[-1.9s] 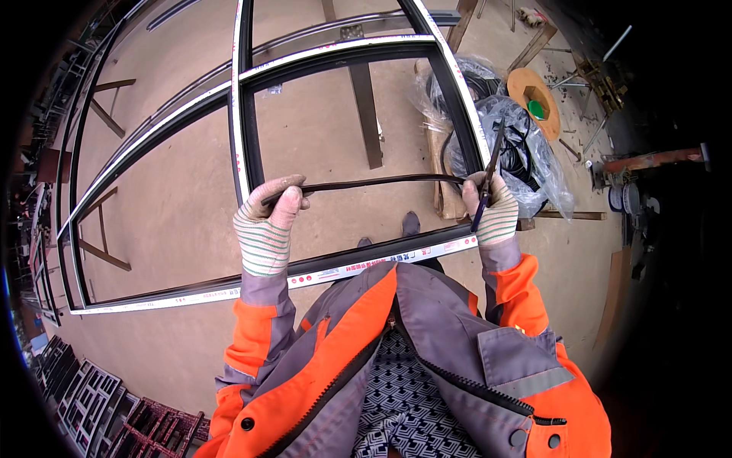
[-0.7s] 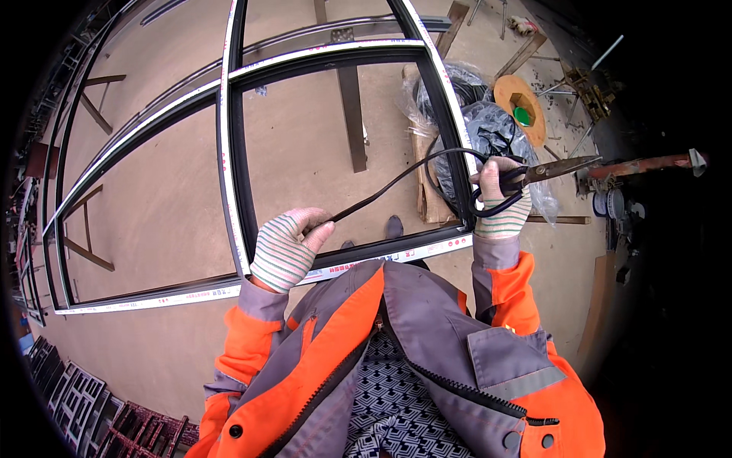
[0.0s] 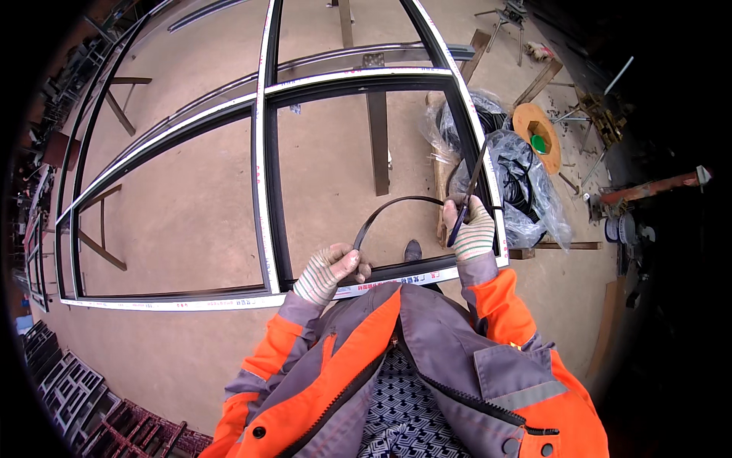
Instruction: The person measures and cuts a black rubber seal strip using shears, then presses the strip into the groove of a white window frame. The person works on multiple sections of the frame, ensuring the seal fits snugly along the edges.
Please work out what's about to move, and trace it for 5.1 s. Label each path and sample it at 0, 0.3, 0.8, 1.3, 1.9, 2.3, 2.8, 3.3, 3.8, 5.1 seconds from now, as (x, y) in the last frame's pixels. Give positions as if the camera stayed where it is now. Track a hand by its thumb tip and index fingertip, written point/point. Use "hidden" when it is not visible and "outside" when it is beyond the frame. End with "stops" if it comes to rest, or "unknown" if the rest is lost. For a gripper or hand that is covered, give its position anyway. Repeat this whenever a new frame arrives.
black rubber seal strip: (406, 198) (423, 202) (439, 193) (431, 186) (422, 195) (383, 200) (375, 221) (369, 226) stops
shears with dark purple handles: (468, 199) (408, 231) (367, 251) (379, 245) (354, 253) (259, 281) (225, 303) (228, 303) stops
left hand: (356, 255)/(364, 261) (365, 241)/(376, 245) (351, 228)/(367, 232) (368, 217)/(380, 225) (348, 226)/(360, 233) (244, 250)/(268, 253) (227, 288)/(234, 290) (229, 288)/(233, 291) stops
right hand: (447, 205)/(448, 204) (394, 252)/(405, 252) (367, 273)/(373, 260) (386, 231)/(384, 239) (356, 217)/(356, 226) (331, 225)/(333, 228) (304, 264)/(310, 260) stops

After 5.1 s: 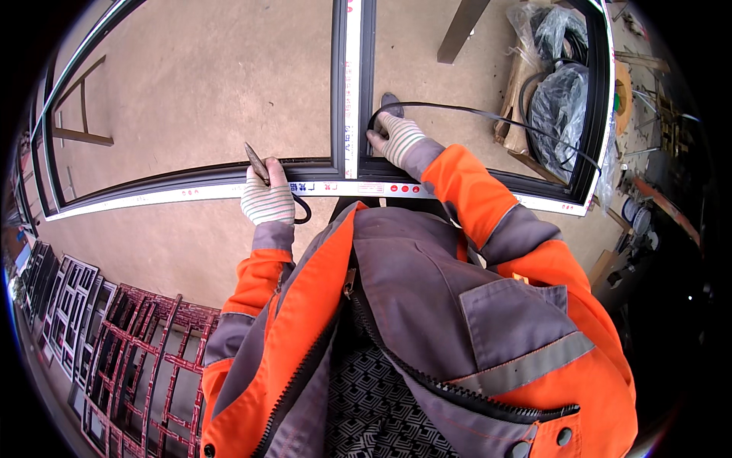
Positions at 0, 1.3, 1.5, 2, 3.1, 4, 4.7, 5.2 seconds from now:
black rubber seal strip: (475, 111) (472, 114) (471, 112) (473, 104) (474, 107) (476, 40) (469, 57) (467, 56)
right hand: (369, 134)/(380, 130) (368, 154)/(379, 148) (368, 155)/(380, 148) (376, 113)/(381, 122) (369, 125)/(381, 127) (371, 62)/(379, 53) (368, 66)/(379, 64) (373, 78)/(379, 81)

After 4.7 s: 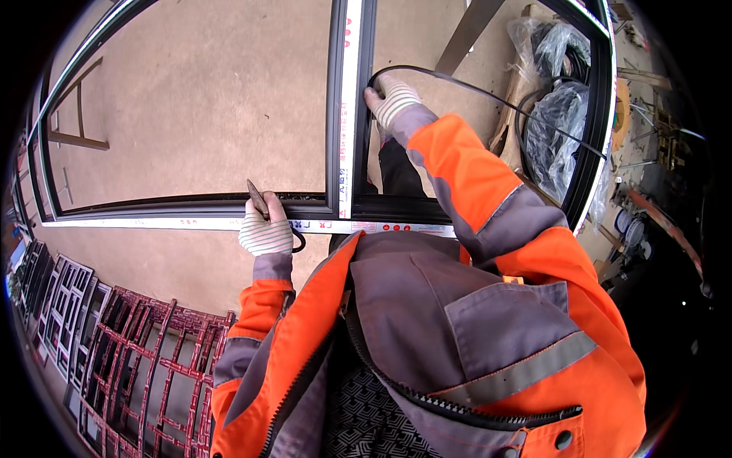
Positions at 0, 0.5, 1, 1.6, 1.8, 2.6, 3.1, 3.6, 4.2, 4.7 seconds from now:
black rubber seal strip: (469, 86) (466, 85) (463, 82) (466, 81) (466, 83) (460, 83) (458, 37) (456, 40) stops
right hand: (365, 94)/(377, 91) (369, 106)/(376, 107) (367, 122)/(375, 123) (365, 136)/(371, 139) (363, 142)/(369, 145) (389, 91)/(384, 100) (375, 40)/(384, 40) (370, 41)/(383, 40) (372, 41)/(385, 48) (370, 52)/(381, 54)

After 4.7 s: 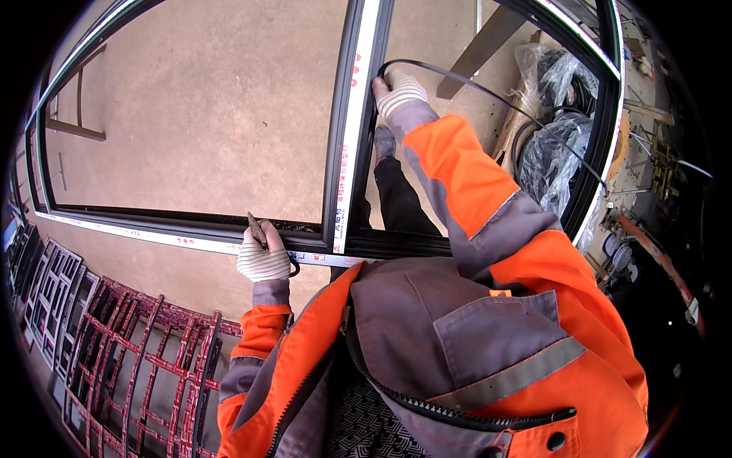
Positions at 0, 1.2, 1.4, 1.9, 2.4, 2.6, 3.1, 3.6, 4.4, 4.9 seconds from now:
black rubber seal strip: (463, 80) (458, 80) (458, 81) (442, 66) (464, 54) (465, 28) (473, 21) (472, 21) (468, 28) (467, 26)
right hand: (374, 80)/(386, 81) (370, 118)/(376, 121) (366, 124)/(372, 125) (456, 52)/(448, 70) (429, 31)/(426, 36) (415, 9)/(413, 17) (386, 2)/(402, 8) (383, 2)/(395, 5) (377, 13)/(387, 17) (379, 23)/(391, 31)

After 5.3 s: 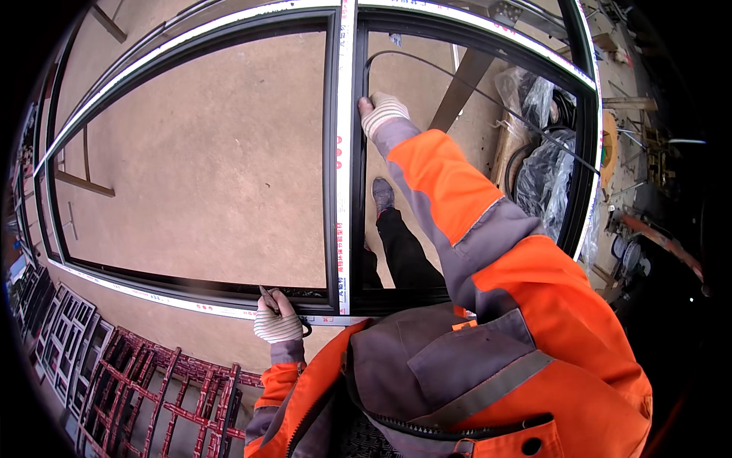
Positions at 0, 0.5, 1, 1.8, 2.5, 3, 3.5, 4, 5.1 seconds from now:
black rubber seal strip: (444, 71) (445, 72) (445, 71) (450, 72) (478, 92) (478, 92) (478, 92) (442, 80) (432, 29)
shears with dark purple handles: (276, 308) (276, 306) (277, 306) (276, 298) (268, 284) (360, 286) (432, 229) (496, 167) (506, 74)
left hand: (274, 291)/(277, 298) (274, 291)/(277, 295) (275, 288)/(277, 294) (277, 281)/(278, 288) (272, 271)/(275, 273) (353, 252)/(365, 248) (449, 203)/(449, 201) (425, 70)/(421, 82) (391, 19)/(405, 29)
right hand: (362, 99)/(372, 104) (362, 115)/(372, 121) (362, 127)/(372, 129) (356, 227)/(364, 223) (371, 255)/(379, 248) (377, 294)/(376, 283) (424, 243)/(418, 238) (481, 172)/(484, 171) (484, 77)/(484, 77)

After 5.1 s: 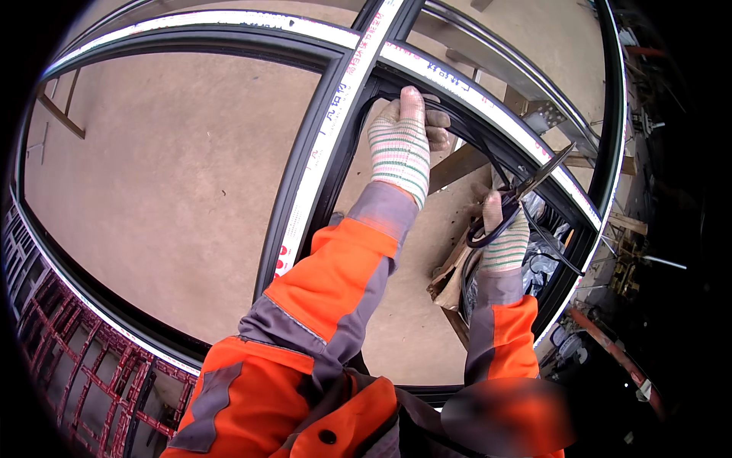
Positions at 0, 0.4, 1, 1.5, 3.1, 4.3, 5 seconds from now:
black rubber seal strip: (457, 119) (467, 135) (597, 152) (499, 75) (486, 69) (510, 84) (476, 219)
shears with dark purple handles: (515, 196) (548, 189) (514, 102) (447, 164) (443, 119) (456, 209) (318, 223)
left hand: (411, 86)/(423, 102) (419, 110)/(433, 131) (458, 61)/(451, 47) (426, 36)/(421, 33) (422, 43)/(419, 39) (383, 33)/(382, 43) (317, 222)/(318, 213)
right hand: (489, 192)/(489, 188) (526, 161)/(522, 160) (521, 45)/(532, 59) (430, 176)/(450, 180) (425, 138)/(457, 138) (433, 210)/(435, 229) (336, 268)/(344, 241)

